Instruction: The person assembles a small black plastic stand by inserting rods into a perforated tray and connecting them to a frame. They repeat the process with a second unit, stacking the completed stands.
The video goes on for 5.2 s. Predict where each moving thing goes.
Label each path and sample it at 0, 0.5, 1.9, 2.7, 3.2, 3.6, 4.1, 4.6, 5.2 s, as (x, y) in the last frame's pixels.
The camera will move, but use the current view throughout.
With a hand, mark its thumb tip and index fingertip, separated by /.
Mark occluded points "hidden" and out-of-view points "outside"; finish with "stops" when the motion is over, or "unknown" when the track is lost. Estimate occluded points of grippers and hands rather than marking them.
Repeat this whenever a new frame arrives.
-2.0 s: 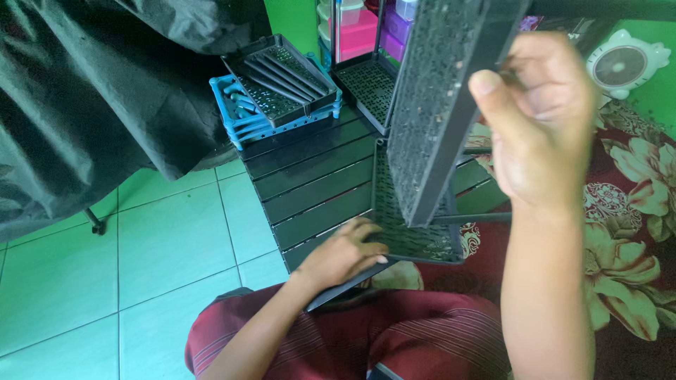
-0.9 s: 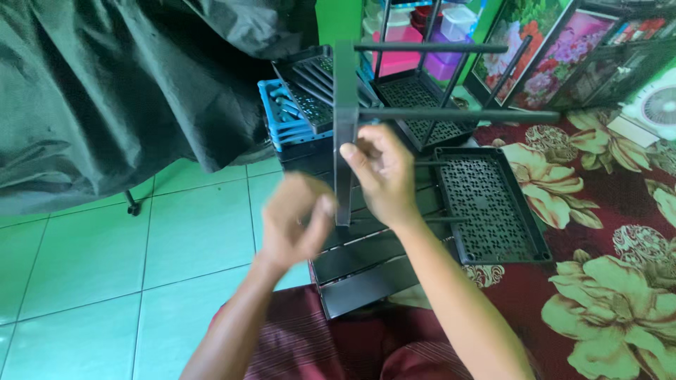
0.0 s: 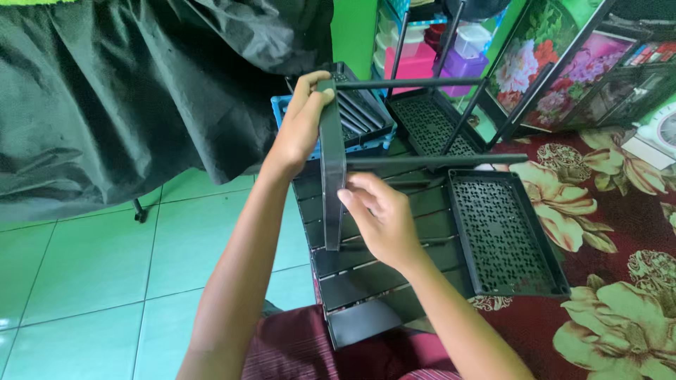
black plastic rod: (412, 82) (399, 82) (416, 98) (419, 98) (420, 100) (417, 103) (408, 92) (412, 99) (406, 90)
black plastic rod: (436, 161) (442, 171) (449, 190) (446, 188) (446, 191) (435, 195) (437, 192) (436, 191) (438, 184)
left hand: (326, 93)/(330, 75) (329, 93)/(339, 84) (336, 96)/(349, 94) (335, 94)/(346, 94) (337, 95)/(348, 94) (334, 88)/(351, 90) (327, 90)/(345, 89) stops
right hand: (343, 195)/(339, 185) (403, 72)/(405, 61) (434, 103)/(467, 113) (453, 94)/(494, 122) (451, 102)/(460, 110) (437, 87)/(462, 126) (417, 105)/(457, 99) (428, 85)/(456, 121) (420, 97)/(446, 94)

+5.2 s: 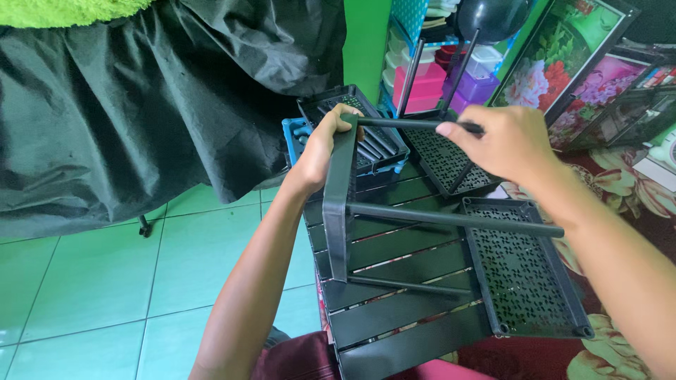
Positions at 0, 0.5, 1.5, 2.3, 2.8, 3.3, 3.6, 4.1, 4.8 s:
black perforated tray with rod legs: (339, 197) (338, 198) (339, 198) (338, 199) (339, 198) (339, 198) (340, 197) (340, 197) (322, 201)
black plastic rod: (456, 220) (454, 222) (456, 219) (456, 223) (457, 222) (456, 221) (458, 221) (456, 220) (425, 204)
left hand: (344, 122)/(362, 121) (344, 123)/(360, 121) (344, 123)/(361, 121) (344, 123)/(361, 125) (346, 122)/(362, 124) (344, 123)/(358, 133) (345, 123)/(359, 134) (344, 123)/(358, 133) (313, 123)/(336, 123)
right hand: (439, 133)/(465, 129) (459, 131)/(481, 156) (463, 138)/(468, 146) (465, 139)/(469, 132) (466, 137)/(469, 123) (465, 130)/(466, 134) (468, 131)/(469, 133) (467, 135)/(468, 132) (466, 143)/(464, 130)

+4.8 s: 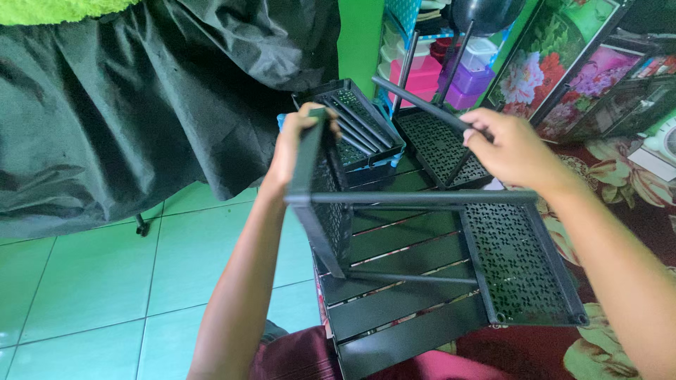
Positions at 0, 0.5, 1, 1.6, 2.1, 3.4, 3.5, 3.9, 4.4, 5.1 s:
black perforated tray with rod legs: (319, 195) (306, 218) (309, 213) (355, 207) (362, 196) (356, 187) (358, 184) (359, 183) (358, 186) (362, 188)
black plastic rod: (431, 109) (360, 107) (358, 117) (358, 117) hidden hidden hidden hidden hidden hidden
black plastic rod: (423, 197) (326, 199) (375, 175) (429, 117) (455, 110) (463, 115) (463, 113) (467, 113) (466, 121) (465, 116)
left hand: (310, 117)/(333, 117) (246, 162)/(274, 150) (256, 150)/(283, 140) (325, 109)/(344, 130) (340, 94)/(361, 119) (366, 91)/(380, 100) (365, 90)/(380, 99) (367, 88)/(381, 95) (369, 92)/(383, 100) (372, 93)/(385, 100)
right hand: (464, 136)/(461, 123) (393, 125)/(389, 114) (432, 102)/(419, 107) (459, 150)/(465, 115) (429, 119)/(438, 108) (461, 151)/(494, 142) (462, 147)/(497, 142) (502, 113)/(515, 126) (478, 145)/(510, 148) (460, 121)/(480, 122)

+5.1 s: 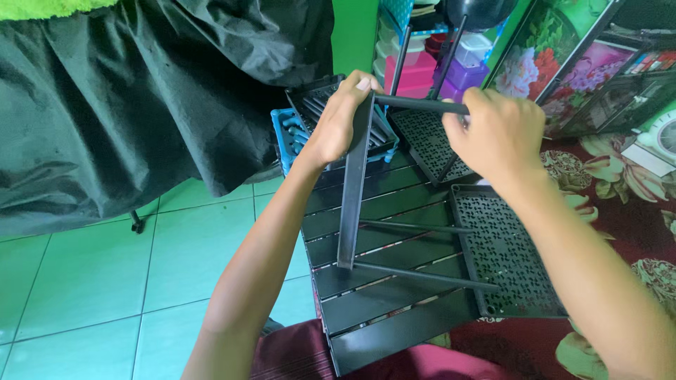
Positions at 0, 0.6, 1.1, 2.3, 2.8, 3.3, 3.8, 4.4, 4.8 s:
right hand: (452, 113)/(472, 114) (439, 89)/(458, 103) (490, 134)/(509, 131) (433, 128)/(464, 131) (438, 117)/(451, 114) (475, 117)/(487, 117) (491, 119)/(513, 148) (484, 122)/(519, 136) (498, 111)/(500, 125)

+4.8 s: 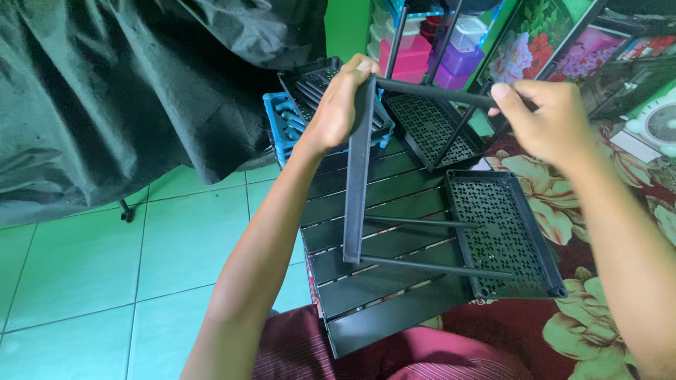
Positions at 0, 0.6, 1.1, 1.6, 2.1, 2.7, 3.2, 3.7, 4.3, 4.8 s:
black perforated tray with rod legs: (358, 171) (356, 169) (355, 168) (354, 169) (356, 167) (357, 168) (356, 167) (356, 167) (342, 173) (274, 196)
black plastic rod: (458, 96) (459, 85) (457, 89) (456, 83) (459, 85) (456, 85) (453, 85) (449, 88) (489, 78) (423, 85)
left hand: (363, 68)/(374, 78) (360, 65)/(373, 78) (357, 63)/(372, 80) (356, 65)/(371, 80) (357, 66)/(370, 80) (356, 65)/(370, 78) (357, 66)/(369, 80) (355, 67)/(367, 80) (328, 73)/(349, 82) (183, 169)/(215, 156)
right hand: (497, 92)/(499, 107) (532, 75)/(520, 92) (533, 67)/(522, 95) (537, 73)/(534, 77) (537, 66)/(530, 75) (537, 74)/(527, 79) (539, 76)/(533, 80) (528, 82)/(517, 94) (544, 84)/(528, 84) (498, 110)/(485, 101)

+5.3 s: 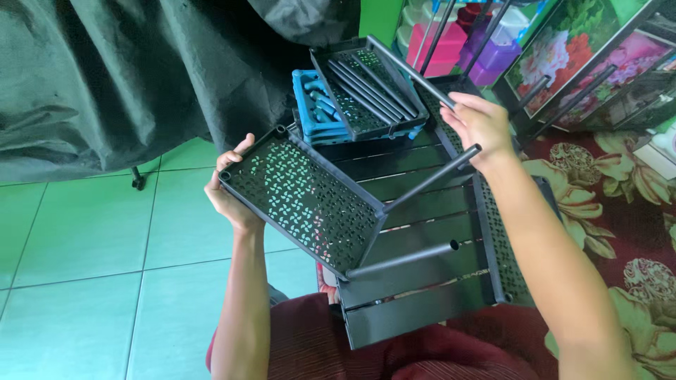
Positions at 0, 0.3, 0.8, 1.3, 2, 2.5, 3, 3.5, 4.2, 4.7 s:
black perforated tray with rod legs: (302, 201) (303, 203) (305, 203) (349, 209) (409, 190) (411, 158) (423, 206) (408, 197) (408, 183) (406, 174)
black plastic rod: (412, 74) (379, 73) (370, 98) (370, 98) (370, 98) (370, 98) (370, 98) hidden hidden hidden
left hand: (214, 173)/(238, 161) (214, 173)/(237, 160) (217, 174)/(240, 162) (259, 160)/(280, 158) (334, 165)/(364, 172) (361, 176)/(357, 169) (449, 196)/(454, 102) (447, 148)/(453, 89) (438, 127)/(441, 72) (442, 78)/(449, 57)
right hand: (458, 106)/(450, 98) (426, 93)/(420, 85) (461, 137)/(445, 130) (446, 224)/(429, 220) (523, 216)/(503, 214) (505, 168)/(488, 161) (511, 146)/(483, 138) (601, 121)/(574, 129) (554, 125)/(584, 123) (546, 112)/(562, 113)

